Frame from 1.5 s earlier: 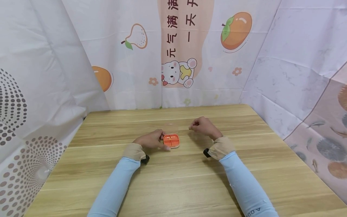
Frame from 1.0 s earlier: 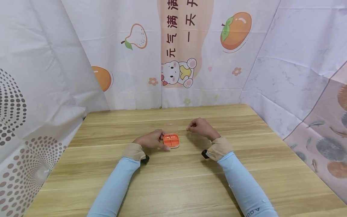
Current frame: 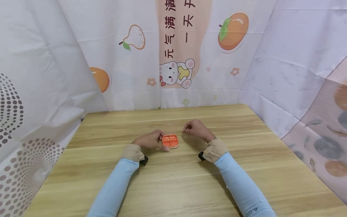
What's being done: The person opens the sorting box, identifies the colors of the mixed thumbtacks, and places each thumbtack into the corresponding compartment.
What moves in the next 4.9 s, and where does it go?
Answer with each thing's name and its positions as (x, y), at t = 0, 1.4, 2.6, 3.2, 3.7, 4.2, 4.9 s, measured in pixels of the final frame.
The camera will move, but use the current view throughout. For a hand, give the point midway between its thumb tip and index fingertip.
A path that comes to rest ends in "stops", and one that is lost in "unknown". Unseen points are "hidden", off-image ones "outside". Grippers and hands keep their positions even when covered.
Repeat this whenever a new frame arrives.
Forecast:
small metallic thumbtack: (183, 133) (178, 134) (173, 137) (173, 137) hidden hidden hidden
right hand: (186, 132) (181, 135) (176, 138) (175, 138) (177, 137) (184, 134) (192, 131)

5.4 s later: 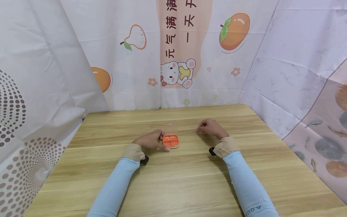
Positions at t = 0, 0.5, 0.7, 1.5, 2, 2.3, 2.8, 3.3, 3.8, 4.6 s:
green thumbtack: (205, 135) (205, 135) (205, 135) (207, 133) (206, 121) (210, 117) (203, 124) (198, 128) (197, 129) (192, 131)
right hand: (202, 129) (210, 135) (210, 136) (211, 133) (212, 121) (215, 119) (208, 123) (203, 127) (201, 128) (195, 130)

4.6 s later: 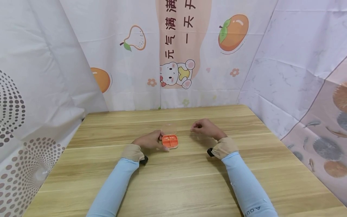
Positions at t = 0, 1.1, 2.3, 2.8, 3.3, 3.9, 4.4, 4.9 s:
green thumbtack: (191, 131) (185, 134) (180, 136) (178, 138) (176, 139) (171, 142) (169, 143) (168, 144)
right hand: (195, 131) (188, 133) (183, 136) (181, 138) (178, 140) (175, 143) (173, 144) (172, 145)

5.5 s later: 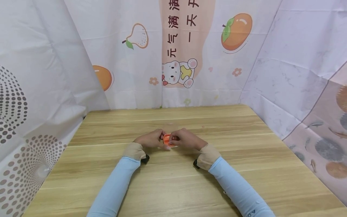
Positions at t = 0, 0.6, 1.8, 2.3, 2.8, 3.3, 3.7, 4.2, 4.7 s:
right hand: (173, 144) (178, 142) (192, 132) (200, 127) (203, 125) (207, 125) stops

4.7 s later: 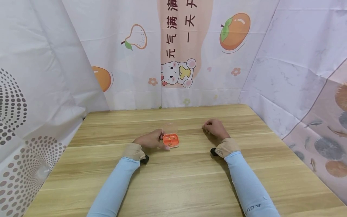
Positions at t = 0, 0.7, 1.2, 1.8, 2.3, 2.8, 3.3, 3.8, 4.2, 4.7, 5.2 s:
pink thumbtack: (203, 128) (208, 117) (202, 120) (200, 125) (198, 126) (196, 127) (193, 128) (191, 129) (189, 130) (188, 130) (185, 131)
right hand: (207, 127) (213, 118) (206, 121) (204, 125) (202, 126) (200, 127) (197, 127) (195, 128) (192, 129) (191, 130) (189, 131)

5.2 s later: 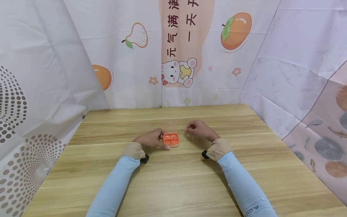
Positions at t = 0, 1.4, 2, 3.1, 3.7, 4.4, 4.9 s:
pink thumbtack: (185, 131) (179, 135) (176, 138) (174, 142) (174, 143) hidden hidden
right hand: (189, 131) (182, 136) (180, 138) (177, 143) (177, 143) (182, 126) (178, 124)

